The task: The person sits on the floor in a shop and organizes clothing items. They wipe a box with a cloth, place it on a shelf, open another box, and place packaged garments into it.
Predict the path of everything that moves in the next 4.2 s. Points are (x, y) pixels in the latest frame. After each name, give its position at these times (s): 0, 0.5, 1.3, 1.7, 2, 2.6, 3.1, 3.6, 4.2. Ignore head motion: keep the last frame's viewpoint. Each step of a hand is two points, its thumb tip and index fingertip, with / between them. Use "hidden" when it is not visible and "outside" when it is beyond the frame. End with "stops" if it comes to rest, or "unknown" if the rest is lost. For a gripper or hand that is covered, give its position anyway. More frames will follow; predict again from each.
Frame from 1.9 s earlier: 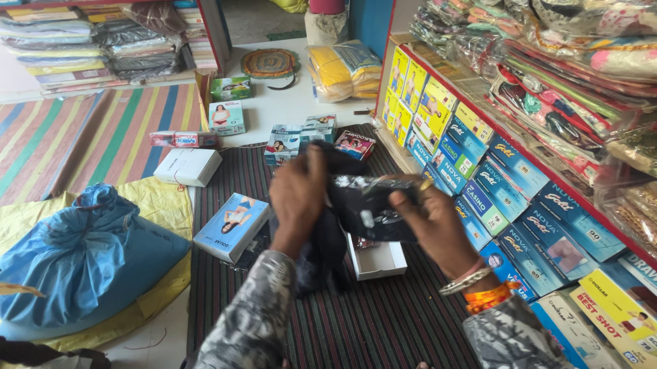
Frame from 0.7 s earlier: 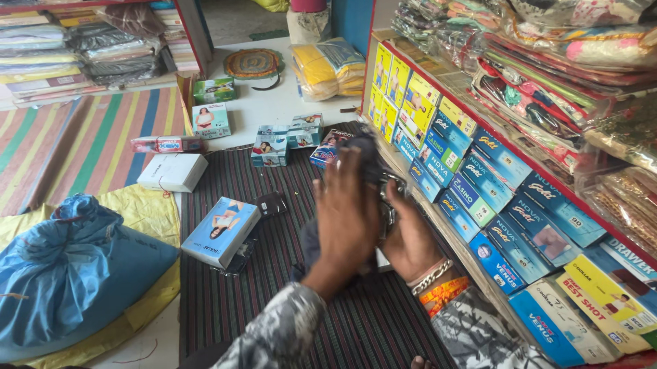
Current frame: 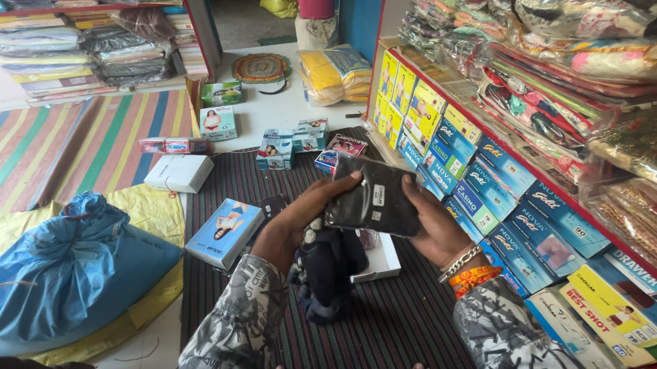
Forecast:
dark navy patterned cloth: (326, 264) (328, 240) (343, 242) (320, 230) (336, 242) (336, 254) (321, 258) (327, 244) (353, 239)
black garment in clear plastic packet: (374, 197) (386, 181) (364, 182) (379, 186) (369, 203) (369, 198) (381, 195) (398, 191) (385, 197)
left hand: (357, 174)/(366, 190) (296, 157)/(316, 164) (309, 156)/(317, 166) (370, 189)/(356, 168) (338, 160)/(333, 150) (320, 175)/(327, 181) (349, 170)/(351, 181) (377, 219)/(382, 194) (332, 169)/(331, 160)
right hand: (407, 177)/(385, 172) (412, 180)/(407, 168) (378, 191)/(370, 176) (382, 196)/(368, 178) (373, 195)/(355, 190) (402, 189)/(379, 175) (412, 177)/(395, 172) (433, 169)/(393, 177) (408, 173)/(401, 155)

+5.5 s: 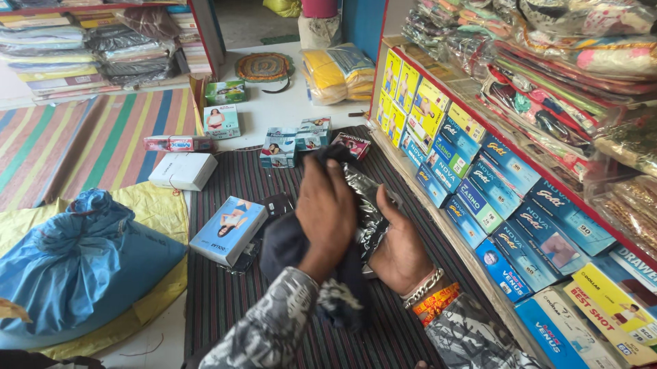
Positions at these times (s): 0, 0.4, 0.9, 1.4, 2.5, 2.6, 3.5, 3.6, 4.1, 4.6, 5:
dark navy patterned cloth: (326, 256) (315, 252) (329, 250) (315, 242) (336, 236) (336, 247) (317, 303) stops
black garment in clear plastic packet: (368, 213) (375, 211) (400, 184) (394, 196) (381, 212) (379, 215) (403, 208) (399, 216) (386, 213) (385, 213) (381, 203)
left hand: (334, 165)/(324, 164) (341, 167)/(338, 166) (410, 219)/(403, 211) (381, 183)/(380, 167) (319, 154)/(335, 155) (328, 159)/(336, 156) (354, 177)/(351, 173) (378, 193)/(373, 174) (370, 177)/(377, 177) (378, 213)/(369, 189) (362, 200)/(356, 181)
right hand: (386, 187)/(349, 179) (402, 181)/(374, 169) (438, 170)/(406, 160) (417, 169)/(388, 162) (406, 178)/(389, 162) (394, 178)/(381, 163) (437, 174)/(420, 166) (423, 180)/(406, 179) (422, 186)/(400, 178) (430, 180)/(414, 170) (400, 207)/(393, 192)

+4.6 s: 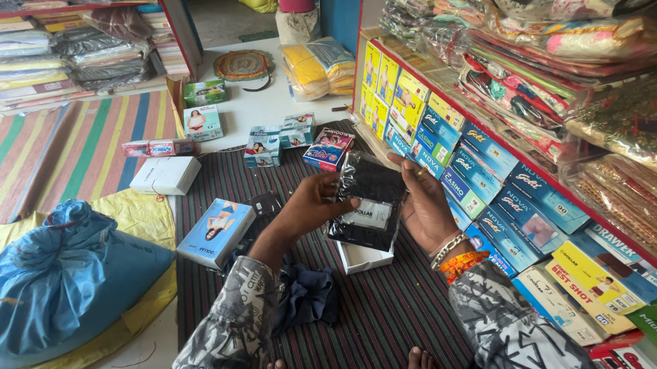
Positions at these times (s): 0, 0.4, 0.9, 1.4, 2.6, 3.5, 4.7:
left hand: (360, 203)/(351, 179) (343, 191)/(338, 172) (350, 202)/(352, 180) (353, 201)/(350, 176) (354, 217)/(344, 186) (346, 220)/(347, 193) (352, 217)/(342, 171)
right hand: (408, 166)/(393, 157) (382, 195)/(375, 180) (374, 200)/(375, 176) (378, 201)/(376, 172) (390, 212)/(377, 181) (380, 219)/(384, 192) (360, 216)/(365, 187)

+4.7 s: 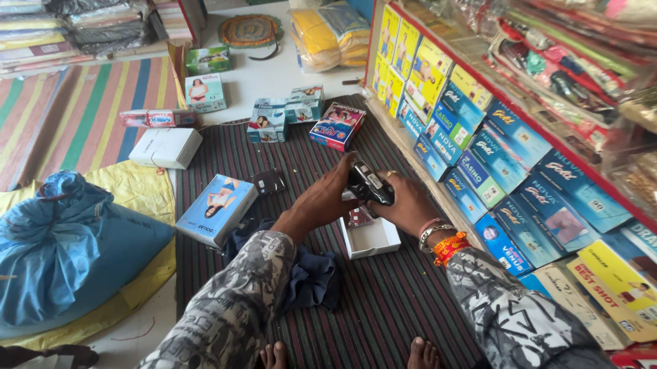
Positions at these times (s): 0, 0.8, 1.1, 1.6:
black garment in clear plastic packet: (370, 183) (353, 173) (353, 178) (364, 192)
left hand: (360, 204)/(351, 153) (348, 168)/(341, 162) (344, 175)/(344, 169) (350, 218)/(349, 155)
right hand: (369, 204)/(376, 172) (365, 188)/(387, 176) (351, 212)/(373, 149) (372, 215)/(377, 187)

